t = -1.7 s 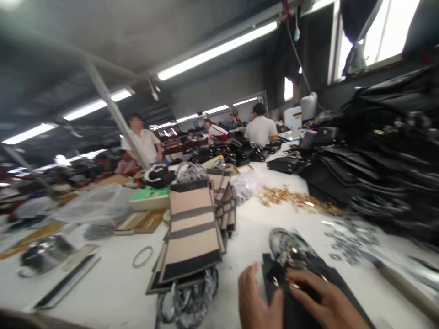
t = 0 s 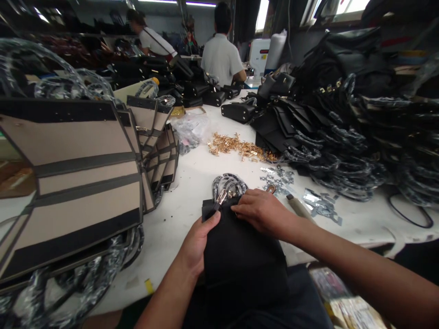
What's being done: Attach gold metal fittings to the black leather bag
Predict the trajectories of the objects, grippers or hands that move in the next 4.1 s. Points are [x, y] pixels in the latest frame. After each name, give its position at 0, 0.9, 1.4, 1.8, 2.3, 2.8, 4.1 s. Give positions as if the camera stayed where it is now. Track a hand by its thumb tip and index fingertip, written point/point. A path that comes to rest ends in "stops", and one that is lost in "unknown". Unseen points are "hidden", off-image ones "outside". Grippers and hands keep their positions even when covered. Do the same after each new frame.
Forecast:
right hand: [238, 215]/[232, 214] [238, 216]/[232, 216] [238, 217]/[231, 217] [238, 216]/[229, 216] [237, 216]/[231, 216] [236, 218]/[231, 216] [231, 221]/[234, 224]

